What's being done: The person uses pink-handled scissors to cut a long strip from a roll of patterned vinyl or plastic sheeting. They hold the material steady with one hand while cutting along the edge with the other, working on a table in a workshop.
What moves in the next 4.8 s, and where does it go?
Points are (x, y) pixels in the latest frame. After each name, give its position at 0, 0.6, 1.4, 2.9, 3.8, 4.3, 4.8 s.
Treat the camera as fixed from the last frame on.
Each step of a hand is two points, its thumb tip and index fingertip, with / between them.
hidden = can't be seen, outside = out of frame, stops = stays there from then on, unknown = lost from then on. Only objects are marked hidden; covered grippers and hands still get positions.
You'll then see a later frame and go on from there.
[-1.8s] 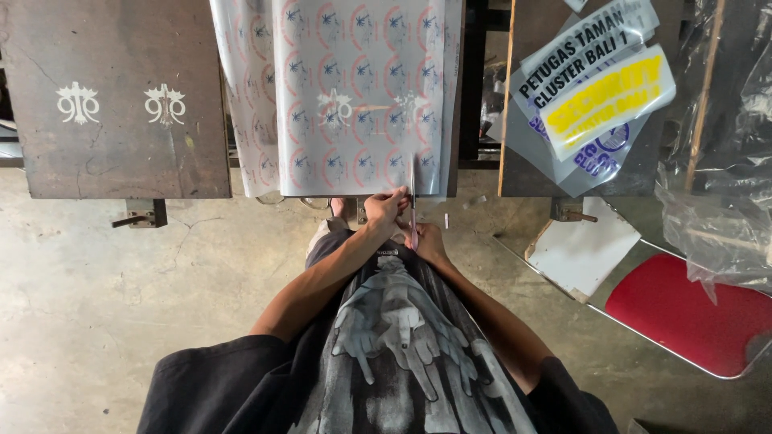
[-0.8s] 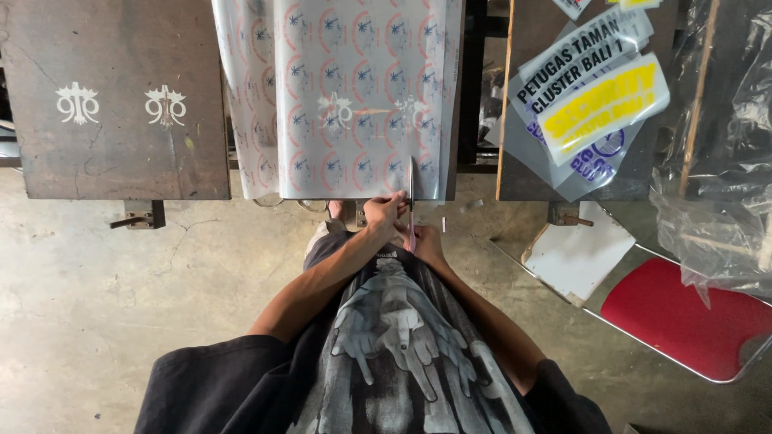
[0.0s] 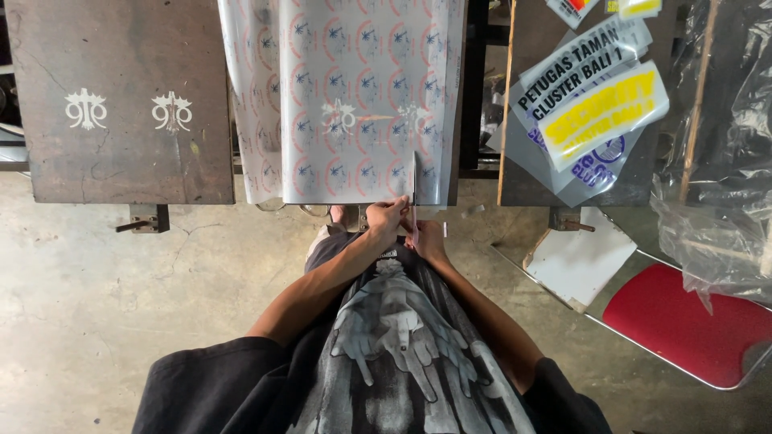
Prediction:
pink-handled scissors: (414, 205) (414, 196) (415, 184) (412, 166) (407, 162) (407, 152) (413, 149)
translucent patterned plastic sheet: (347, 94) (348, 91) (346, 84) (343, 73) (333, 68) stops
left hand: (406, 195)/(399, 203) (414, 197)/(405, 204) (408, 199)/(398, 204) (402, 196)/(397, 204) (405, 156)/(391, 154) (393, 154)/(400, 147) (394, 157)/(401, 150)
right hand: (405, 226)/(405, 238) (401, 209)/(407, 228) (407, 204)/(406, 222) (401, 187)/(406, 204) (398, 173)/(404, 195) (391, 168)/(400, 188) (393, 163)/(408, 182)

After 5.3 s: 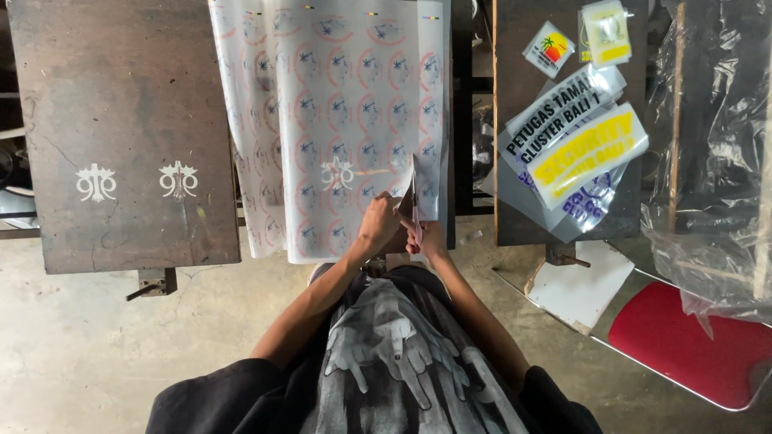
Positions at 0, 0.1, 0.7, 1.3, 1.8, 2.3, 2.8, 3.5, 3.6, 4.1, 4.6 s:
pink-handled scissors: (415, 205) (416, 202) (413, 197) (412, 183) (412, 174) (413, 165) (412, 159) (414, 146) (414, 144) (413, 136) (412, 127)
right hand: (397, 216)/(412, 234) (397, 211)/(410, 232) (396, 208)/(410, 226) (399, 198)/(403, 212) (396, 189)/(405, 205) (398, 182)/(406, 197) (398, 175)/(405, 191) (400, 164)/(405, 176) (399, 161)/(405, 173) (398, 153)/(404, 164) (395, 142)/(404, 156)

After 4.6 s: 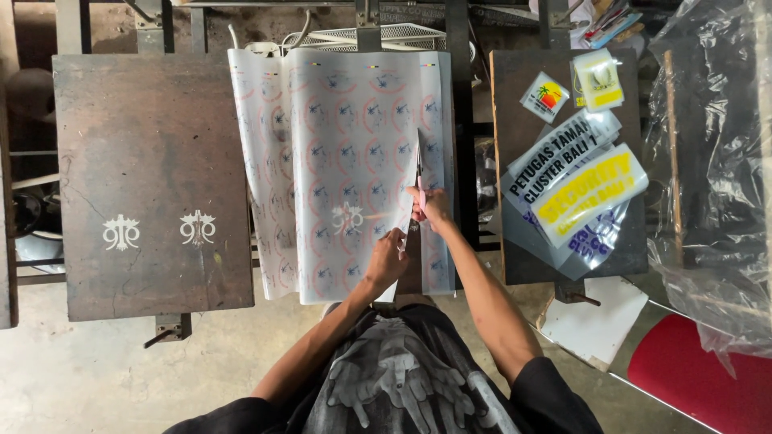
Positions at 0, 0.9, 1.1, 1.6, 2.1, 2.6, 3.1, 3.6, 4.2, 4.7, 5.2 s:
pink-handled scissors: (420, 174) (421, 158) (421, 157) (421, 150) (420, 143) (419, 137) (416, 140) (423, 127) (420, 120) (418, 113) (419, 102)
left hand: (403, 253)/(404, 238) (403, 253)/(405, 238) (402, 251)/(403, 236) (402, 251)/(404, 237) (404, 253)/(406, 238) (405, 256)/(407, 239) (419, 190)/(396, 156) (405, 183)/(404, 176) (402, 188)/(404, 175) (402, 190)/(405, 178) (403, 196)/(405, 179)
right hand: (404, 188)/(414, 201) (404, 172)/(417, 188) (403, 169)/(417, 186) (405, 164)/(418, 180) (403, 153)/(417, 174) (405, 151)/(415, 168) (401, 154)/(407, 167) (403, 134)/(416, 157) (402, 129)/(413, 153) (401, 122)/(415, 146) (400, 110)/(416, 131)

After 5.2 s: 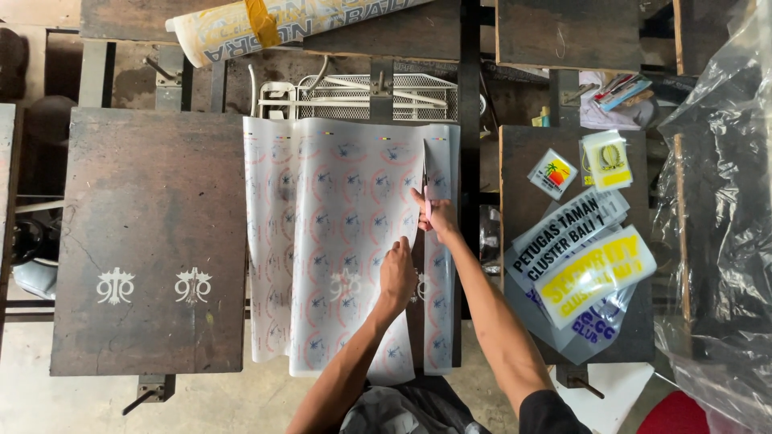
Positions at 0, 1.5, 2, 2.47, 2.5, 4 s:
pink-handled scissors: (426, 183) (441, 172) (455, 237) (469, 234) (467, 234) (444, 239)
left hand: (403, 270)/(407, 254) (397, 265)/(394, 247) (408, 270)/(402, 257) (412, 275)/(409, 261) (413, 275)/(410, 261) (398, 315)/(394, 273)
right hand: (406, 189)/(421, 211) (417, 182)/(430, 202) (428, 251)/(461, 255) (436, 246)/(459, 254) (434, 244)/(455, 250) (435, 263)/(442, 268)

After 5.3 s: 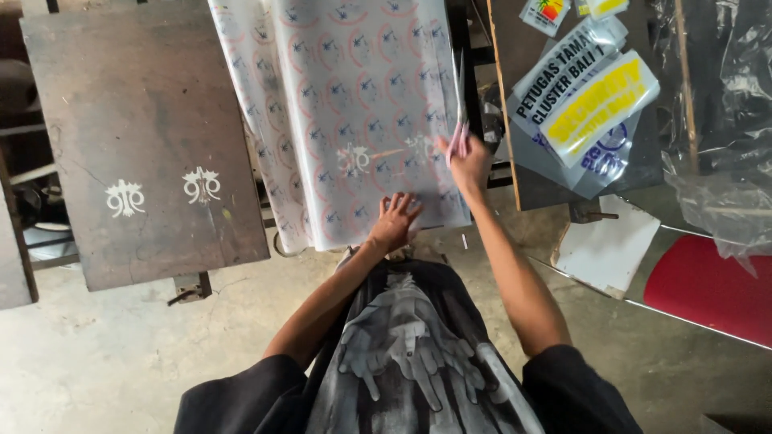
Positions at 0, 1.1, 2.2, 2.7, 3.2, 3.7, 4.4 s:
pink-handled scissors: (461, 115) (457, 275) (448, 260) (447, 259) (445, 255) (445, 253) (441, 243)
translucent patterned plastic sheet: (351, 118) (361, 131) stops
left hand: (414, 233)/(421, 210) (425, 233)/(427, 227) stops
right hand: (440, 142)/(454, 146) (451, 290)/(461, 313) (437, 273)/(450, 295) (436, 275)/(452, 295) (434, 274)/(450, 292) (431, 269)/(449, 290) (427, 259)/(441, 278)

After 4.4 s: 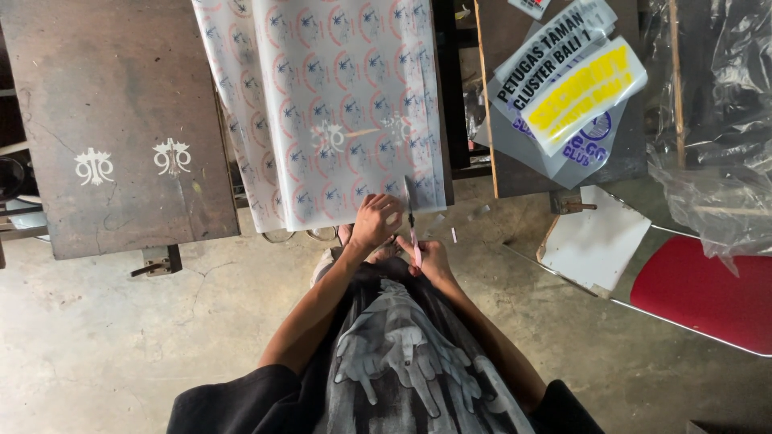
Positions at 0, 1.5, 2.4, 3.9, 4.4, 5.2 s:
pink-handled scissors: (411, 223) (408, 208) (410, 204) (407, 194) (405, 186) (402, 176)
translucent patterned plastic sheet: (329, 104) (324, 101) (324, 102) (322, 103) (319, 98) (307, 83)
left hand: (400, 213)/(399, 212) (398, 211)/(398, 210) (396, 211)/(397, 210) (394, 208)/(394, 207) (392, 207)/(394, 204) (384, 196)/(387, 193)
right hand: (396, 239)/(411, 259) (399, 226)/(404, 241) (401, 220)/(408, 234) (395, 211)/(403, 225) (395, 208)/(401, 219) (395, 199)/(397, 209)

